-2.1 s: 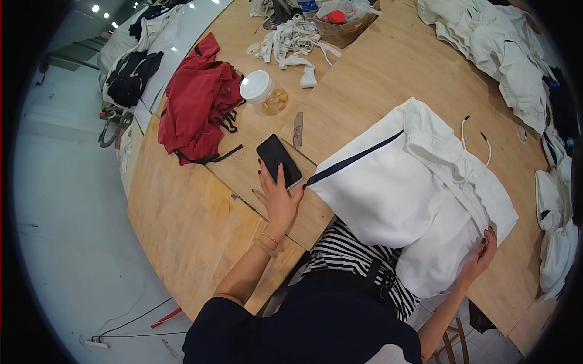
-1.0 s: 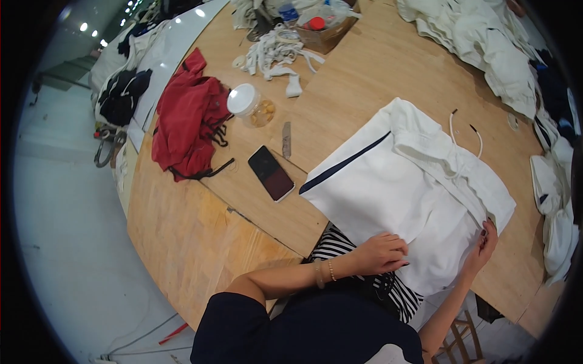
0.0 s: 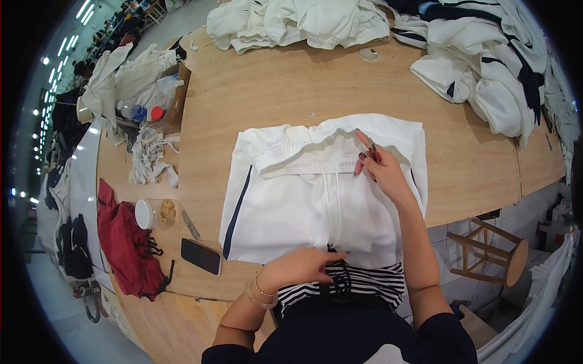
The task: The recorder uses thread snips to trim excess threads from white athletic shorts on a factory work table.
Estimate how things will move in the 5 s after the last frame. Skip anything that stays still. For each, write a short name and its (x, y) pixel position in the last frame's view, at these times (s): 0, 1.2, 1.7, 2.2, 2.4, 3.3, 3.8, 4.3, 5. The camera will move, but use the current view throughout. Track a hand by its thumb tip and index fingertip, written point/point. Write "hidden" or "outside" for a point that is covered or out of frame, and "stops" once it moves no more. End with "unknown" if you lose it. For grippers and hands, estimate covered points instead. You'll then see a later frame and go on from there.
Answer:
white athletic shorts with navy side stripes: (328, 187) (329, 189) (328, 190) (328, 190) (329, 190) (328, 190) (329, 189) (328, 191) (339, 201)
red-handled thread snips: (370, 155) (360, 147) (346, 166) (342, 165) (343, 165) (341, 164) (341, 165) (359, 153) (332, 107)
left hand: (332, 277)/(347, 253) (324, 159)/(321, 152) (322, 159)/(322, 157) (324, 159)/(322, 158) (324, 159)/(322, 158) (323, 158)/(322, 158) (323, 158)/(321, 158) (311, 172)/(306, 168) (328, 188)/(317, 162)
right hand: (364, 161)/(357, 135) (360, 156)/(367, 148) (347, 173)/(354, 166) (342, 170)/(348, 166) (343, 170)/(349, 165) (342, 170)/(349, 164) (342, 169)/(348, 165) (362, 157)/(363, 155) (306, 114)/(292, 88)

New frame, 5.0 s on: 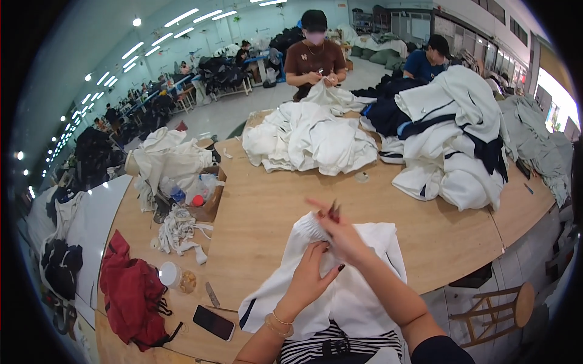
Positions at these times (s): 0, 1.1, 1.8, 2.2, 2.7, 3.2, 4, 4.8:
white athletic shorts with navy side stripes: (339, 284) (336, 307) (331, 288) (330, 285) (334, 284) stops
red-handled thread snips: (334, 213) (499, 216) (374, 272) (381, 262) (382, 250) (366, 254) (424, 232) (368, 246)
left hand: (332, 264)/(325, 247) (233, 299)/(233, 288) (307, 291)/(306, 275) (350, 259)/(343, 251) (335, 250)/(332, 246) (335, 245)/(338, 229) (331, 248)/(338, 234) (332, 248)/(340, 235)
right hand: (320, 217)/(311, 202) (475, 219)/(469, 213) (375, 269)/(365, 260) (375, 263)/(369, 256) (372, 250)/(366, 251) (352, 250)/(353, 243) (400, 234)/(397, 234) (357, 241)/(359, 241)

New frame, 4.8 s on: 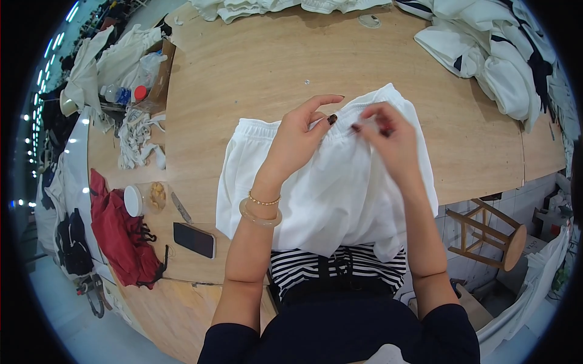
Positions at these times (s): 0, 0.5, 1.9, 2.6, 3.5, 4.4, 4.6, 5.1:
red-handled thread snips: (384, 127) (417, 93) (386, 129) (374, 125) (369, 136) (376, 130) (372, 129) (372, 126)
left hand: (327, 125)/(340, 103) (324, 124)/(338, 100) (322, 123)/(330, 119) (321, 126)/(339, 124) (325, 129)/(348, 126) (323, 122)/(325, 110) stops
right hand: (368, 118)/(370, 116) (402, 98)/(403, 102) (377, 133)/(388, 123) (366, 133)/(379, 122) (364, 144)/(382, 139) (368, 138)/(388, 131) (366, 140)/(384, 131) (369, 136)/(386, 126)

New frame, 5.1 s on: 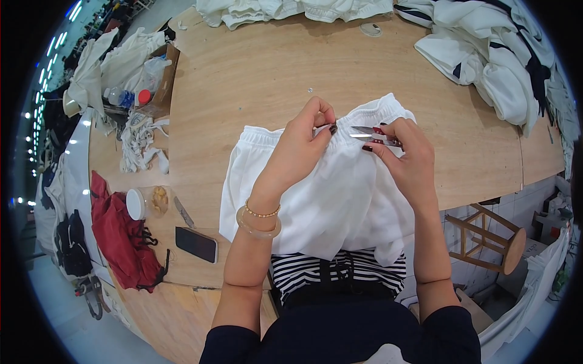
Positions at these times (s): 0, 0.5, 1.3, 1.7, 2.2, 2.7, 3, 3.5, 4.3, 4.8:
red-handled thread snips: (374, 135) (384, 129) (373, 138) (369, 140) (349, 148) (382, 126) (376, 131) (379, 125) (418, 107) (376, 151)
left hand: (326, 131)/(329, 121) (328, 136)/(346, 131) (328, 135)/(357, 121) (328, 134)/(357, 121) (335, 139)/(340, 110) (339, 136)/(338, 111) (341, 135)/(340, 109) (341, 134)/(348, 122) (340, 131)/(341, 111) (340, 131)/(339, 111)
right hand: (371, 144)/(388, 135) (370, 136)/(384, 128) (371, 147)/(385, 137) (369, 149)/(381, 142) (360, 148)/(353, 132) (383, 131)/(388, 121) (375, 138)/(382, 124) (379, 126)/(378, 116) (393, 118)/(390, 106) (371, 138)/(368, 128)

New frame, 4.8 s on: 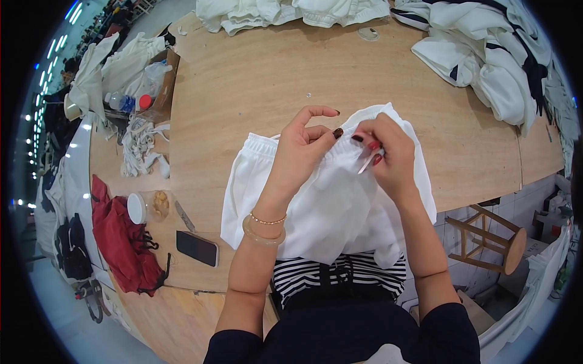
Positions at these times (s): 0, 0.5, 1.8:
red-handled thread snips: (372, 155) (372, 143) (407, 131)
right hand: (367, 142)/(364, 133) (369, 137)/(363, 128) (382, 122)/(375, 118)

